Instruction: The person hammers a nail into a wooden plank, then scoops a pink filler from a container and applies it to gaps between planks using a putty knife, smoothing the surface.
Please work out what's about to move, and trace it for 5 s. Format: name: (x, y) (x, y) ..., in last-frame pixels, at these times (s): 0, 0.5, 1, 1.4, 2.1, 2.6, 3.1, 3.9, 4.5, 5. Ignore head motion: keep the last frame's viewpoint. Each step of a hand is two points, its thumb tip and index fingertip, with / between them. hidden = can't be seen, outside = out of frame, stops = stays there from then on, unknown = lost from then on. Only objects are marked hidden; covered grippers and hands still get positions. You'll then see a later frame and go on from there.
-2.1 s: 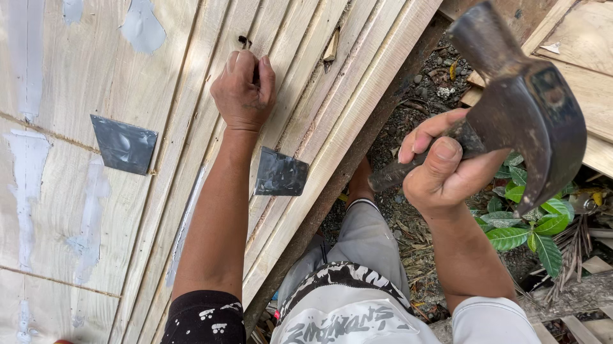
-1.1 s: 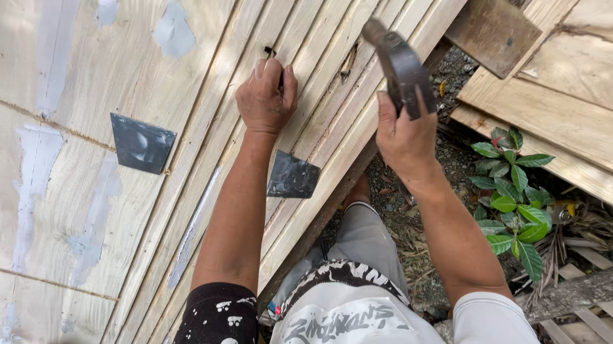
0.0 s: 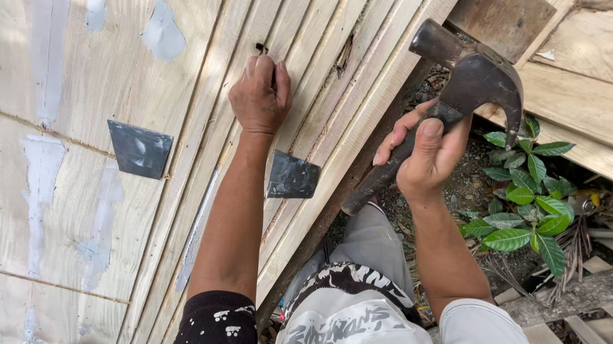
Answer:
claw hammer: (436, 119) (364, 116) (356, 129) (355, 127) (353, 125) (372, 127) (429, 148) (448, 182) (398, 149) (351, 131)
left hand: (278, 60)/(271, 72) (277, 66)/(269, 80) (279, 63)/(272, 72) (278, 55)/(272, 67) (279, 51)/(273, 64) (277, 64)/(271, 74) (282, 60)/(272, 72) (331, 64)/(313, 51) (324, 68)/(312, 55) (312, 74)/(309, 61)
right hand: (427, 121)/(421, 108) (354, 105)/(355, 102) (357, 98)/(357, 99) (356, 99)/(359, 94) (357, 94)/(356, 93) (373, 106)/(372, 104) (445, 127)/(429, 133) (458, 165)/(445, 166) (413, 130)/(394, 130) (358, 106)/(348, 114)

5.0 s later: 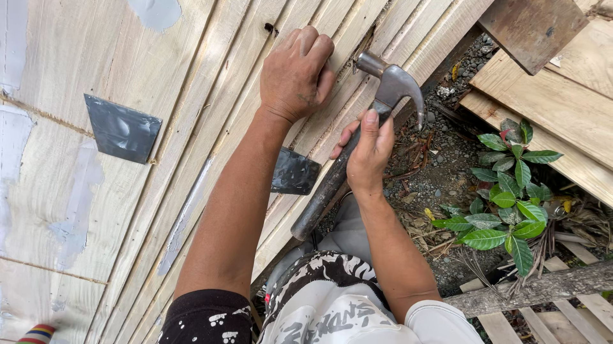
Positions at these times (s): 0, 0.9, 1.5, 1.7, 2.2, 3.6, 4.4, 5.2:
claw hammer: (362, 137) (366, 131) (421, 138) (425, 143) (389, 129) (537, 237) hidden hidden
left hand: (326, 68)/(325, 54) (324, 65)/(323, 49) (323, 67)/(323, 55) (320, 72)/(323, 61) (326, 57)/(327, 45) (351, 58)/(328, 39) (381, 220)/(376, 224) (374, 220)/(367, 221)
right hand: (374, 112)/(360, 117) (376, 85)/(366, 96) (439, 122)/(420, 126) (446, 135)/(424, 134) (404, 99)/(391, 103) (543, 225)/(541, 213) (484, 227)/(486, 227) (488, 233)/(488, 241)

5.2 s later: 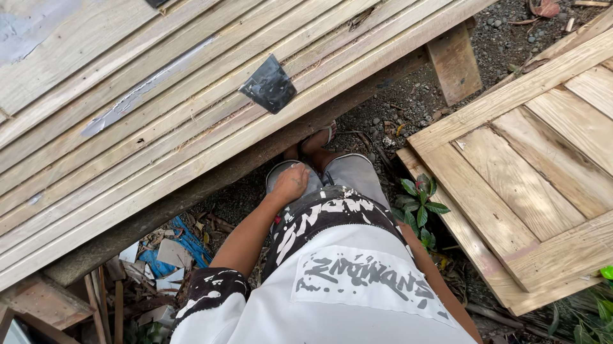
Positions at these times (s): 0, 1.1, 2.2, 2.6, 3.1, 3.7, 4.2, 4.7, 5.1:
claw hammer: hidden (432, 156) (332, 86) (528, 172) (530, 269) (555, 282) hidden hidden hidden
left hand: (310, 170)/(303, 172) (288, 174)/(284, 189) (259, 173)/(263, 181) (293, 179)/(286, 184) (386, 166)/(375, 167) (444, 177)/(432, 176) (369, 157)/(361, 168) (226, 107)/(232, 109) outside/(148, 5)
right hand: (388, 215)/(385, 227) (419, 171)/(432, 157) (328, 108)/(338, 94) (489, 155)/(502, 151) (517, 259)/(520, 267) (550, 281)/(567, 284) (498, 138)/(499, 128) (345, 88)/(353, 78) (280, 98)/(297, 72)

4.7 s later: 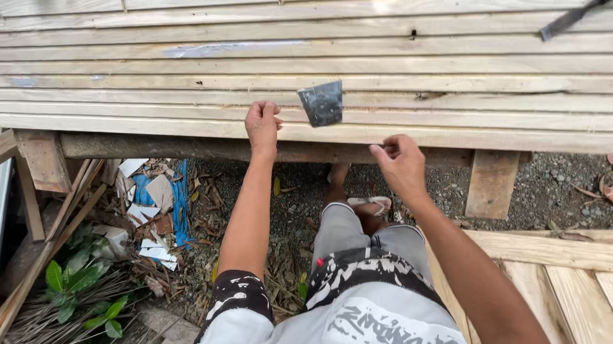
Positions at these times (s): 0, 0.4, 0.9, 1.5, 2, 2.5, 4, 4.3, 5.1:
larger dark putty scraper blade: outside outside outside (275, 137) (266, 172) (269, 174) (389, 157) (437, 172) (558, 211)
smaller dark putty scraper blade: (322, 103) (321, 103) (321, 101) (324, 103) (326, 102) (319, 105) (512, 280) (581, 291) outside
left hand: (270, 103)/(274, 108) outside outside (266, 145)/(266, 145) (261, 183)/(261, 183) (262, 183)/(263, 186) (375, 152)/(379, 153) (424, 163)/(425, 165) (542, 205)/(541, 201)
right hand: (373, 148)/(386, 145) (318, 123)/(345, 113) (320, 120)/(344, 104) (317, 116)/(347, 102) (317, 117)/(350, 102) (318, 113)/(341, 100) (508, 289)/(508, 282) (573, 298)/(581, 302) outside

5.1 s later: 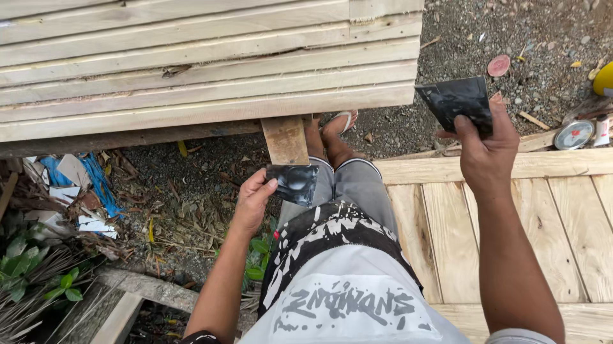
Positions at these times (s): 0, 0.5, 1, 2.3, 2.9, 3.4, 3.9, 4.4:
larger dark putty scraper blade: (292, 183) (305, 99) (333, 87) (348, 78) (336, 74) (345, 84) (335, 115) (259, 111)
smaller dark putty scraper blade: (457, 106) (437, 64) (463, 34) (424, 5) (438, 8) (457, 12) (413, 45) (309, 123)
left hand: (278, 180)/(285, 173) (295, 102)/(295, 95) (321, 85)/(318, 89) (328, 87)/(331, 83) (318, 82)/(316, 88) (328, 92)/(328, 95) (321, 118)/(323, 114) (254, 133)/(255, 120)
right hand: (460, 119)/(464, 104) (444, 73)/(446, 56) (466, 46)/(463, 29) (432, 16)/(431, 2) (443, 19)/(442, 11) (463, 25)/(463, 16) (419, 56)/(414, 46) (320, 132)/(321, 117)

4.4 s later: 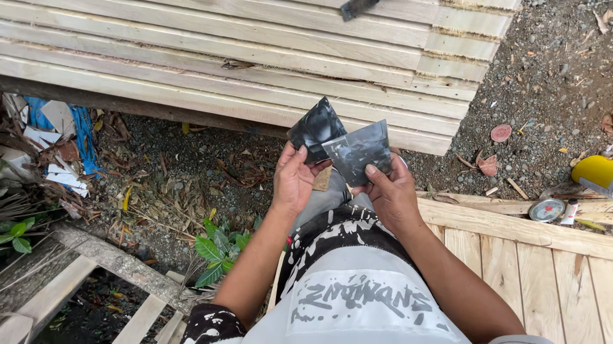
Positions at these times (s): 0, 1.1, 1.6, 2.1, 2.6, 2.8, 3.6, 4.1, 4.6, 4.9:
larger dark putty scraper blade: (317, 130) (147, 75) (135, 73) stops
smaller dark putty scraper blade: (359, 153) (240, 107) (213, 98) stops
green-handled chisel: (359, 7) (359, 7) (368, 24) (377, 41) (370, 103) (369, 100) (368, 98) (353, 95) stops
left hand: (304, 147)/(307, 135) (146, 99)/(146, 103) (165, 119)/(180, 135) (285, 129)/(289, 136) (371, 106)/(379, 119) (372, 102)/(379, 116) (370, 103)/(378, 114) (358, 98)/(368, 110) stops
right hand: (369, 165)/(371, 151) (241, 126)/(243, 115) unknown

